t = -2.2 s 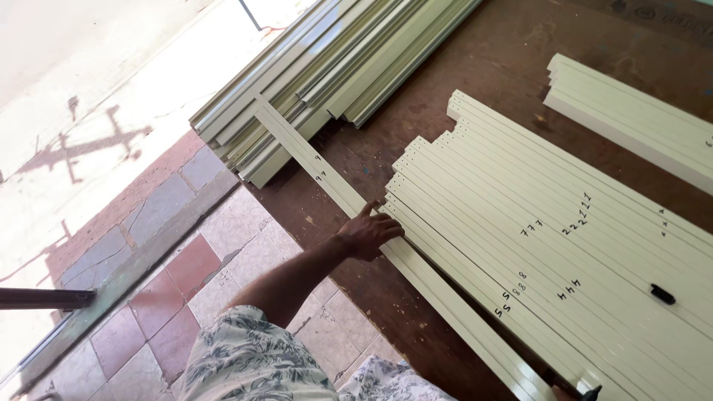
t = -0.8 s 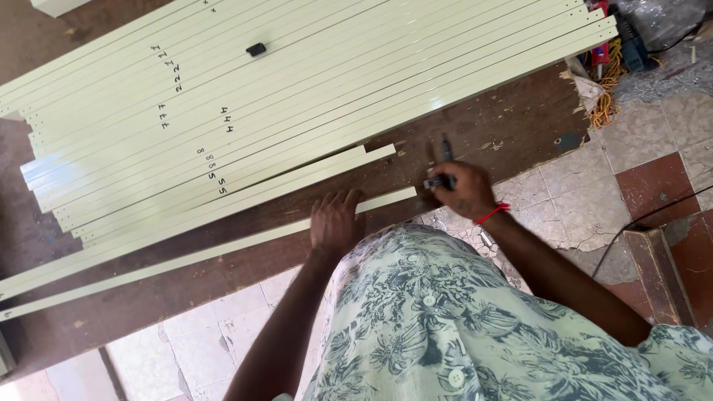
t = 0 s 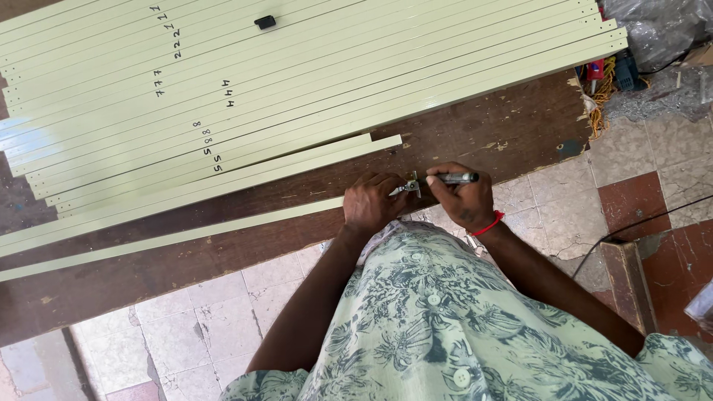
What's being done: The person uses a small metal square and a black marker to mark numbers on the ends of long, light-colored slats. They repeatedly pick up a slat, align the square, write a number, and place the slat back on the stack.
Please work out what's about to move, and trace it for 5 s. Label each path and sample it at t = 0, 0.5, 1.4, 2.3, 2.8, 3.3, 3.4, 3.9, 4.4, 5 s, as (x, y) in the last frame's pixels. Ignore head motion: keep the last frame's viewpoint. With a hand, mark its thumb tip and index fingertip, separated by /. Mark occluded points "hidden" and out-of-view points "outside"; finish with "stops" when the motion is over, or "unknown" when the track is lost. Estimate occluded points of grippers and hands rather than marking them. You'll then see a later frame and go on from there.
black marker: (451, 178) (434, 190) (437, 178) (417, 166) (449, 161) (436, 169) (432, 171) (420, 168) (435, 164) (432, 155)
small metal square bracket: (410, 186) (405, 188) (418, 187) (402, 175) (405, 175) (405, 174) (404, 175) (393, 179) (413, 171) (410, 163)
long cream slat marked 9: (206, 232) (205, 232) (204, 234) (198, 243) stops
long cream slat marked 9: (200, 194) (200, 194) (200, 194) (196, 223) (194, 221) (193, 219) (193, 219) (190, 222) (189, 230) (193, 235)
long cream slat marked 9: (186, 188) (186, 188) (186, 188) (186, 188) (186, 188) (186, 188) (186, 188) (186, 188) (186, 188) (186, 211)
left hand: (406, 191)/(399, 185) (405, 192)/(400, 186) (405, 202)/(401, 182) (404, 181)/(396, 167) (397, 184)/(393, 173) (398, 183)/(395, 172) (398, 183)/(394, 172) (396, 185)/(394, 173) (395, 193)/(394, 172) (380, 175)/(375, 157)
right hand: (432, 177)/(432, 174) (420, 191)/(421, 181) (424, 189)/(429, 176) (419, 183)/(412, 163) (429, 161)/(424, 151) (415, 170)/(421, 165) (414, 174)/(419, 167) (408, 176)/(414, 168) (422, 176)/(424, 163) (418, 168)/(421, 153)

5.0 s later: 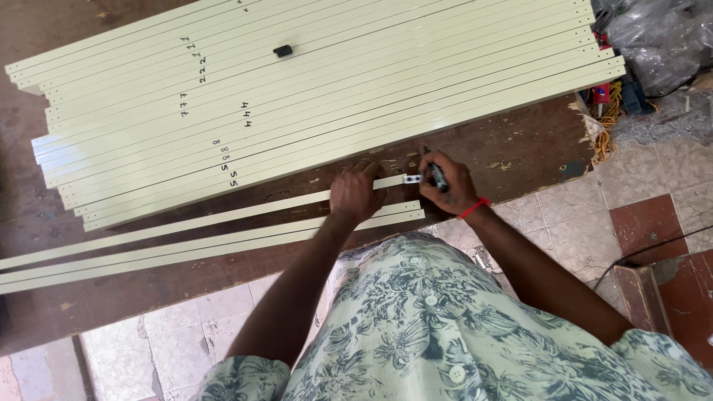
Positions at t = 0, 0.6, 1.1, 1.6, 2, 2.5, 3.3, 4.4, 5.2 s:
black marker: (436, 172) (435, 175) (419, 179) (418, 179) (445, 171) (432, 172) (429, 177) (446, 169) (459, 178)
small metal square bracket: (413, 178) (403, 181) (396, 183) (397, 184) (425, 174) (416, 179) (402, 183) (431, 167) (438, 178)
long cream slat marked 9: (204, 219) (201, 223) (199, 225) (196, 227) (202, 216) (206, 218) (202, 220) (195, 207) (197, 206)
left hand: (386, 190)/(381, 173) (401, 189)/(395, 178) (397, 191)/(394, 177) (395, 192)/(389, 176) (381, 200)/(371, 170) (376, 192)/(375, 178) (413, 196)/(404, 170) (373, 179)/(384, 158) (386, 190)/(378, 186)
right hand: (422, 183)/(424, 169) (416, 175)/(417, 170) (409, 187)/(406, 175) (410, 185)/(409, 174) (434, 179)/(437, 167) (426, 183)/(424, 169) (411, 179)/(414, 173) (434, 176)/(438, 160) (449, 187)/(452, 172)

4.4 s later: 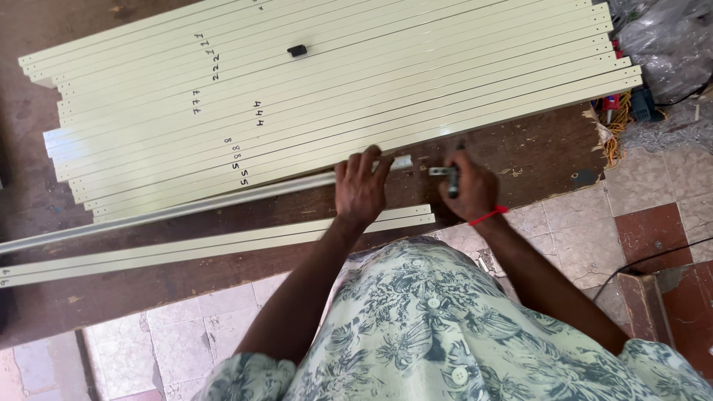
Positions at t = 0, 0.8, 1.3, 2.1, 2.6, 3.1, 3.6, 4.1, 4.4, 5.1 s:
black marker: (455, 174) (467, 184) (454, 183) (447, 189) (440, 188) (433, 190) (433, 188) (481, 182) (459, 186) (446, 195)
small metal square bracket: (439, 172) (446, 183) (434, 185) (417, 190) (416, 192) (412, 192) (412, 194) (459, 182) (440, 190) (420, 202)
long cream slat marked 9: (216, 252) (216, 252) (216, 252) (216, 252) (216, 252) (216, 252) (216, 252) (219, 246) (219, 241) (222, 236)
long cream slat marked 9: (214, 242) (213, 233) (210, 230) (217, 225) (216, 226) (213, 227) (215, 229) (212, 211) stops
left hand: (381, 182)/(393, 161) (394, 193)/(385, 189) (373, 206)/(381, 194) (429, 203)/(424, 174) (425, 204)/(420, 176) (419, 201)/(419, 179) (415, 201)/(414, 172) (393, 226)/(385, 206) (382, 226)/(384, 199) (427, 220)/(417, 186)
right hand: (442, 180)/(447, 165) (457, 192)/(460, 177) (445, 193)/(447, 178) (438, 189)/(432, 174) (426, 190)/(431, 182) (423, 197)/(421, 185) (433, 204)/(430, 185) (467, 193)/(473, 178) (450, 199)/(453, 185) (437, 206)/(433, 190)

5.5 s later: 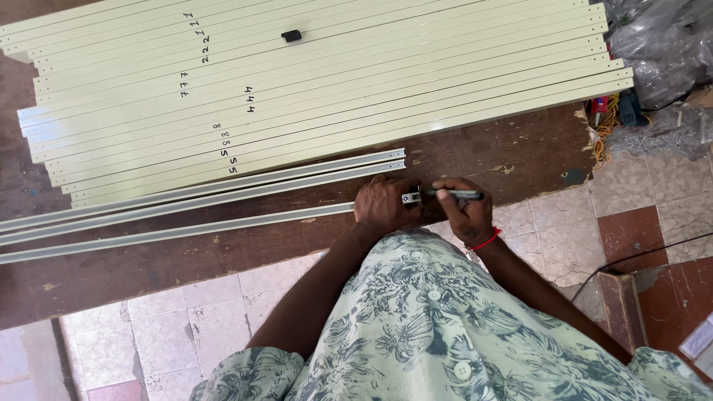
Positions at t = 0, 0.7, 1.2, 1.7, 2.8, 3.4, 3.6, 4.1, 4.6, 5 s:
black marker: (457, 194) (427, 197) (422, 197) (430, 193) (436, 193) (424, 192) (457, 192) (490, 162) (418, 182) (409, 183)
small metal square bracket: (412, 197) (405, 199) (405, 199) (412, 195) (406, 194) (403, 193) (411, 197) (474, 159) (479, 180) (479, 180)
long cream slat marked 9: (209, 227) (207, 228) (209, 227) (206, 222) (208, 224) (208, 223) (207, 224) (189, 213) (165, 217) (234, 213)
long cream slat marked 9: (203, 202) (203, 202) (203, 202) (203, 202) (203, 202) (203, 202) (203, 202) (183, 204) (159, 210) (220, 213)
long cream slat marked 9: (202, 190) (202, 190) (202, 190) (202, 190) (202, 190) (202, 190) (202, 190) (180, 195) (156, 202) (214, 205)
left hand: (422, 212)/(414, 184) (422, 214)/(411, 190) (415, 207)/(412, 186) (402, 205)/(405, 176) (426, 211)/(415, 181) (422, 213)/(414, 182) (419, 208)/(415, 179) (356, 185)/(352, 149) (270, 208)/(268, 167) (250, 214)/(241, 177)
right hand: (440, 193)/(438, 182) (418, 202)/(419, 191) (410, 200)/(416, 190) (424, 204)/(423, 190) (421, 193)/(424, 187) (412, 198)/(415, 187) (429, 190)/(428, 181) (470, 164)/(478, 150) (393, 183)/(412, 162) (391, 179)/(403, 157)

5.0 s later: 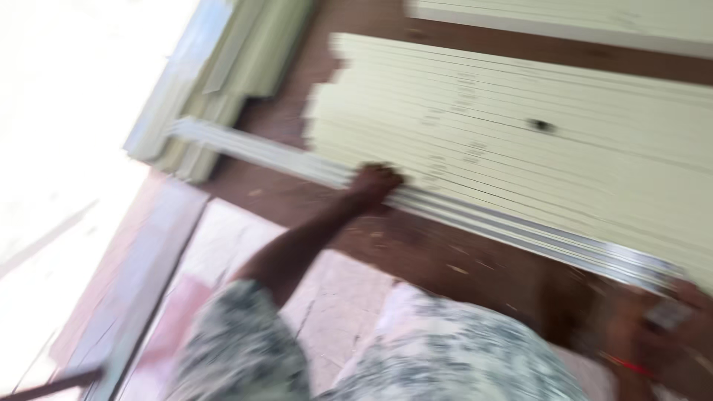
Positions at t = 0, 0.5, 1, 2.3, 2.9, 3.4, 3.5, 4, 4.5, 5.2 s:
black marker: (547, 267) (541, 257) (534, 244) (645, 303) (619, 294) (557, 278) (558, 279) (571, 287) (552, 276) (563, 275)
small metal square bracket: (637, 301) (637, 301) (637, 301) (629, 284) (607, 282) (541, 264) (540, 265) (539, 268) (525, 264) (526, 267)
long cream slat marked 9: (384, 200) (353, 175) (326, 98) (362, 181) (372, 178) (381, 183) (380, 183) (380, 183) (374, 184) (367, 183)
long cream slat marked 9: (387, 193) (359, 162) (345, 78) (359, 176) (367, 172) (372, 168) stops
long cream slat marked 9: (390, 185) (358, 153) (358, 65) (367, 166) (378, 163) (383, 160) stops
left hand: (389, 210)/(402, 180) (395, 181)/(404, 133) unknown
right hand: (525, 255)/(549, 245) (590, 222)/(621, 213) (499, 257)/(535, 225) (619, 284)/(633, 278) (605, 292)/(614, 288) (541, 284)/(547, 266) (543, 281)/(547, 263) (551, 276)/(556, 273) (538, 277)/(545, 267) (543, 269)/(550, 264)

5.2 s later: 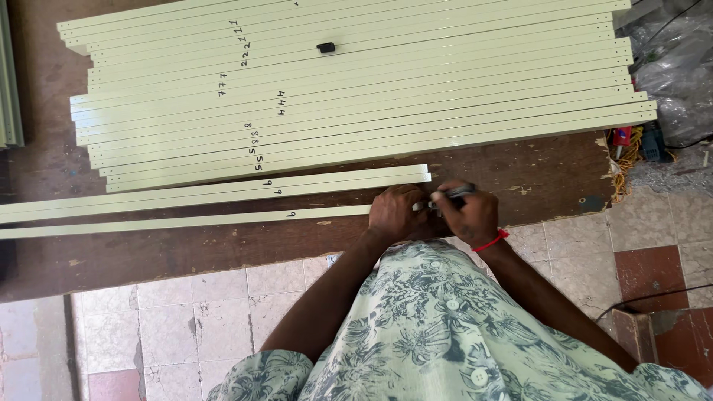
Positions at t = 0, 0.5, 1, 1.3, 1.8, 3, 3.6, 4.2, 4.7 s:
black marker: (455, 194) (467, 196) (463, 189) (446, 192) (462, 192) (468, 190) (443, 181) (443, 184) (450, 176)
small metal square bracket: (422, 205) (447, 194) (441, 188) (427, 191) (430, 194) (447, 190) (417, 183) (413, 188) (416, 189)
long cream slat marked 9: (216, 197) (216, 197) (223, 204) (221, 205) (222, 207) (217, 223) stops
left hand: (427, 214)/(422, 199) (414, 203)/(412, 187) (409, 198)/(405, 182) (430, 197)/(428, 183) (427, 200)/(426, 187) (410, 187)/(412, 170) (416, 192)/(411, 173) (417, 194)/(414, 180) (416, 199)/(414, 179)
right hand: (437, 197)/(441, 189) (453, 202)/(460, 186) (450, 196)/(455, 181) (440, 198)/(439, 182) (445, 190)/(447, 188) (454, 198)/(459, 184) (432, 182)/(429, 167) (430, 187)/(433, 178) (428, 177)/(435, 173)

